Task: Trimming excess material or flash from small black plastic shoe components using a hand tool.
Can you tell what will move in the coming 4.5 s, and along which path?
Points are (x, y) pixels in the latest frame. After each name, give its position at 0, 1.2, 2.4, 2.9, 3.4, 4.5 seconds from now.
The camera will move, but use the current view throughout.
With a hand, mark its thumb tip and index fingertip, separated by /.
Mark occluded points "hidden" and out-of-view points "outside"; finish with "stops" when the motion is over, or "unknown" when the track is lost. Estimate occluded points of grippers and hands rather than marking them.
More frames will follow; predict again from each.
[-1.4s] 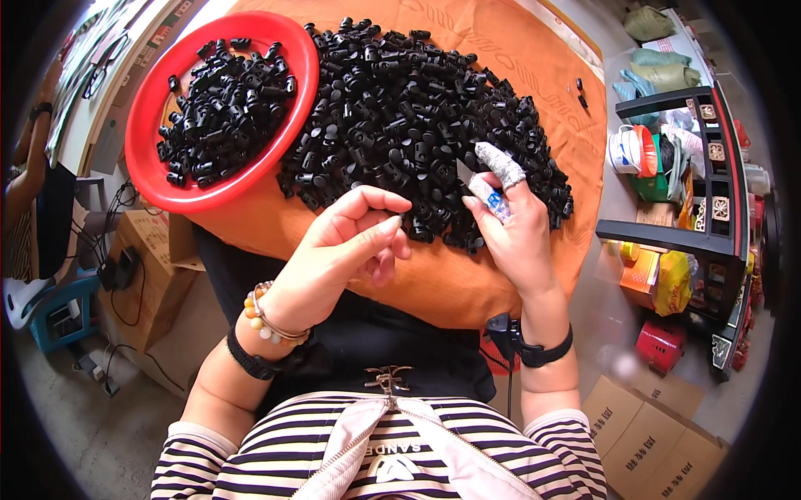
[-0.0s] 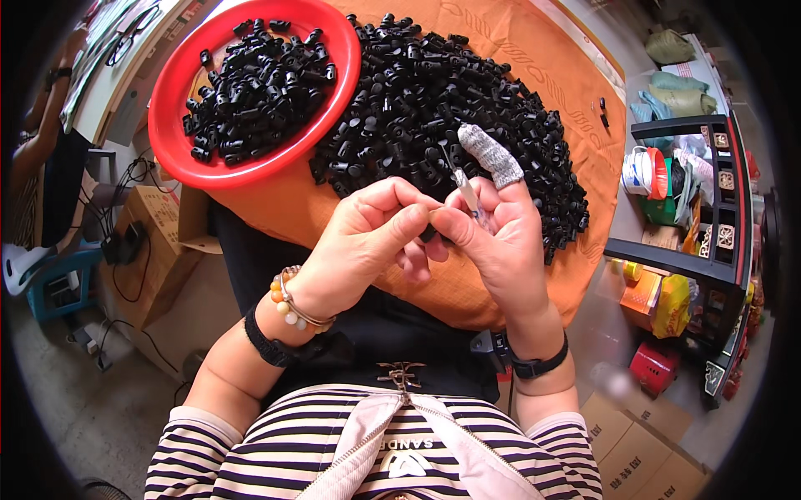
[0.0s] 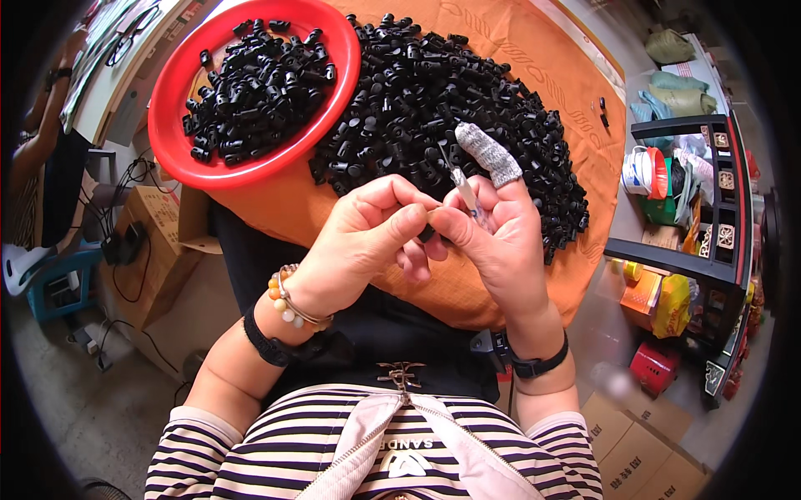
small knife with tape-wrapped handle: (464, 189) (435, 219) (435, 223) (447, 216) (454, 167) (431, 213)
small black plastic shoe component: (427, 230) (409, 188) hidden (401, 197) (397, 198) (392, 195)
left hand: (422, 206)/(428, 208) (388, 178)/(404, 177) unknown
right hand: (440, 213)/(461, 140) (433, 232)/(428, 185) (435, 240)/(430, 197) (446, 230)/(439, 189) (439, 179)/(445, 128) (428, 235)/(423, 188)

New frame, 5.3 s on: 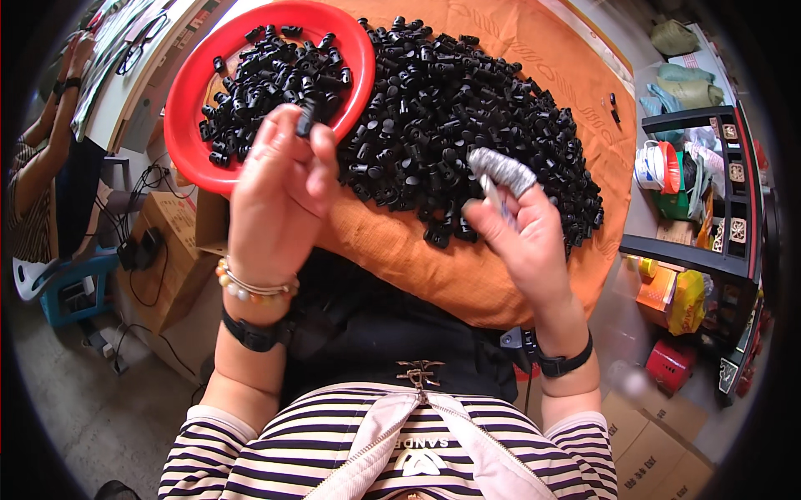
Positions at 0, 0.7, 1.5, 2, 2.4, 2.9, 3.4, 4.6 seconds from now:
small knife with tape-wrapped handle: (493, 195) (447, 239) (492, 195) (478, 181) (446, 217) stops
small black plastic shoe component: hidden hidden (429, 210) (428, 210) (415, 186) (419, 186) stops
left hand: (279, 124)/(301, 114) (313, 142)/(335, 120) (417, 195)/(444, 197) (418, 190)/(444, 196) (401, 177)/(416, 165) (400, 176)/(416, 170) (403, 181)/(413, 177) (408, 176)/(412, 180)
right hand: (477, 209)/(480, 158) (445, 240)/(440, 200) (460, 223)/(468, 159) (454, 196)/(468, 140) (442, 233)/(441, 189) (437, 234)/(438, 187) (443, 238)/(437, 196) (441, 242)/(440, 193)

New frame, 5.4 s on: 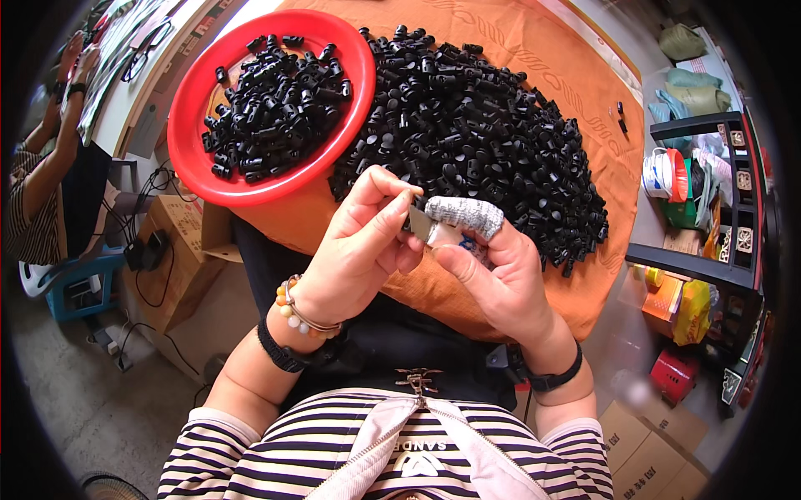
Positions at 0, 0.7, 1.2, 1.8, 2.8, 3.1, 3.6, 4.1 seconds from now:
small knife with tape-wrapped handle: (446, 235) (467, 179) (449, 181) (450, 226) (494, 180) (516, 179) (513, 181) (475, 228)
small black plastic shoe component: (418, 206) (415, 218) (418, 228) hidden hidden hidden hidden hidden
left hand: (401, 195)/(411, 193) (400, 201)/(415, 204) (403, 207)/(418, 207) (231, 132)/(244, 117) (438, 202)/(448, 190) (462, 223)/(455, 183) (450, 188)/(453, 188) (434, 170)/(444, 173)
right hand: (441, 255)/(436, 213) (450, 195)/(460, 142) (429, 204)/(441, 148) (439, 235)/(465, 179) (466, 206)/(483, 131) (489, 190)/(493, 132) (488, 188)/(490, 130) (471, 240)/(475, 180)

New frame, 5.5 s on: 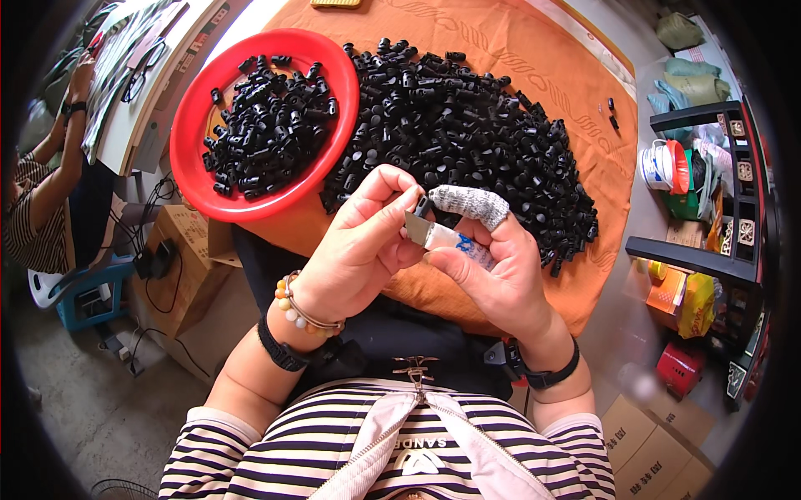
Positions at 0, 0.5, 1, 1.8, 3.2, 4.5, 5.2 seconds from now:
small knife with tape-wrapped handle: (442, 237) (446, 229) (439, 238) (439, 238) (448, 200) (435, 236) (434, 233)
small black plastic shoe component: (421, 207) (412, 222) (418, 207) stops
right hand: (438, 252)/(443, 198) (439, 247)/(439, 199) (434, 257)/(439, 202) (436, 252)/(434, 205) (450, 217)/(446, 173) (427, 253)/(436, 199) (428, 248)/(432, 199)

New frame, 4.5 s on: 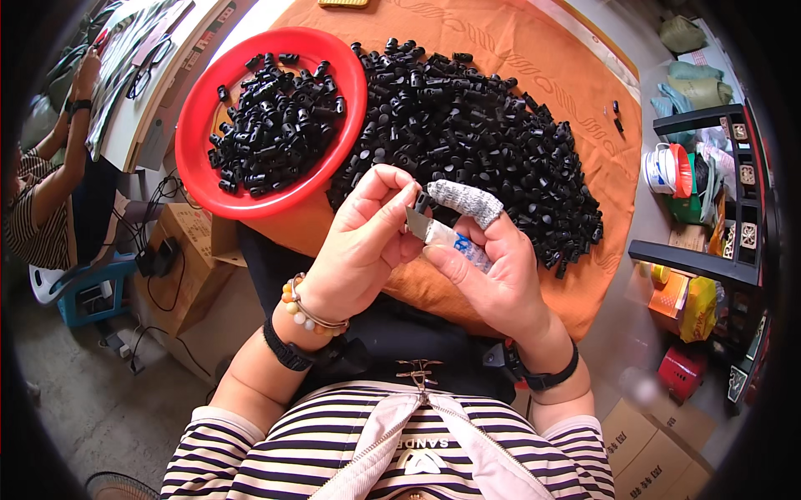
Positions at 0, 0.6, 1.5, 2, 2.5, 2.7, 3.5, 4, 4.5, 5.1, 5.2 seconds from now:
small knife with tape-wrapped handle: (442, 235) (440, 232) (450, 220) (444, 188) (453, 235) (429, 248) (425, 254) (481, 206) (447, 219) (433, 241) (436, 236)
small black plastic shoe component: (422, 203) (421, 203) (416, 216) (419, 223) (286, 127) hidden hidden hidden hidden hidden hidden
small black plastic shoe component: hidden hidden hidden hidden hidden hidden hidden (430, 217) (410, 217) (410, 212) (406, 218)
left hand: (407, 189)/(411, 186) (409, 189)/(412, 186) (410, 192)/(416, 192) (411, 198)/(420, 196) (265, 140)/(273, 131) (243, 138)/(253, 118) (350, 193)/(358, 176) (413, 227)/(422, 210) (392, 206)/(413, 193) (391, 201)/(409, 197) (388, 205)/(409, 200)
right hand: (434, 252)/(443, 198) (435, 248)/(439, 198) (443, 238)/(443, 196) (430, 205)/(435, 159) (443, 247)/(450, 194) (449, 252)/(428, 215) (453, 253)/(427, 224) (450, 227)/(456, 176) (450, 238)/(446, 189) (426, 254)/(429, 213) (429, 252)/(431, 211)

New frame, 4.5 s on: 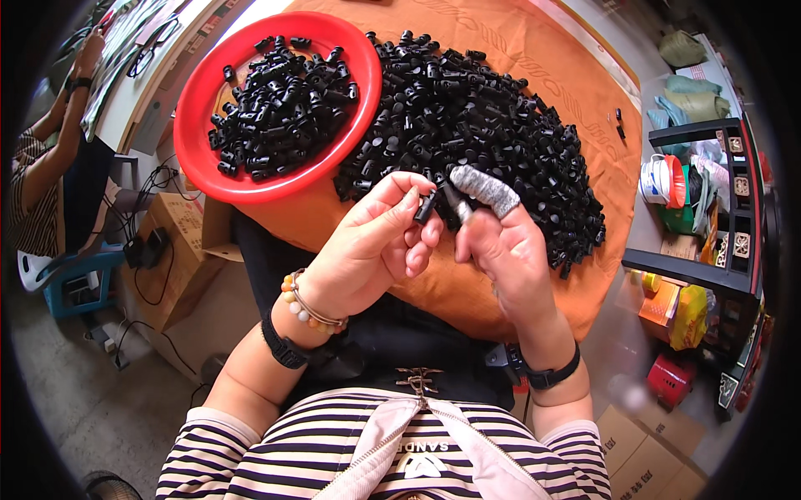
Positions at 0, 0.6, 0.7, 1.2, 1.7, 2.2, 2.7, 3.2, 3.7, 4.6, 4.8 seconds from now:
small knife with tape-wrapped handle: (464, 211) (449, 233) (453, 228) (474, 191) (476, 205) (447, 235) (448, 223) (459, 188) (442, 231) (437, 228) (438, 225)
small black plastic shoe component: (427, 207) (426, 202) (422, 208) (436, 223) (418, 212) (414, 209) (412, 211) (425, 223) (415, 202) stops
left hand: (409, 194)/(429, 183) (408, 189)/(425, 187) (405, 193)/(426, 189) (425, 202)/(438, 210) (400, 191)/(424, 196) (399, 190)/(421, 192) (404, 191)/(433, 189) (415, 201)/(438, 198) (401, 188)/(419, 182) (401, 191)/(414, 185) (400, 188)/(411, 188)
right hand: (469, 229)/(463, 181) (442, 246)/(445, 204) (446, 244)/(447, 203) (452, 208)/(455, 159) (473, 224)/(462, 181) (440, 251)/(448, 199) (444, 242)/(439, 197) (435, 213)/(445, 163) (440, 245)/(438, 201) (433, 242)/(434, 202) (435, 241)/(435, 203)

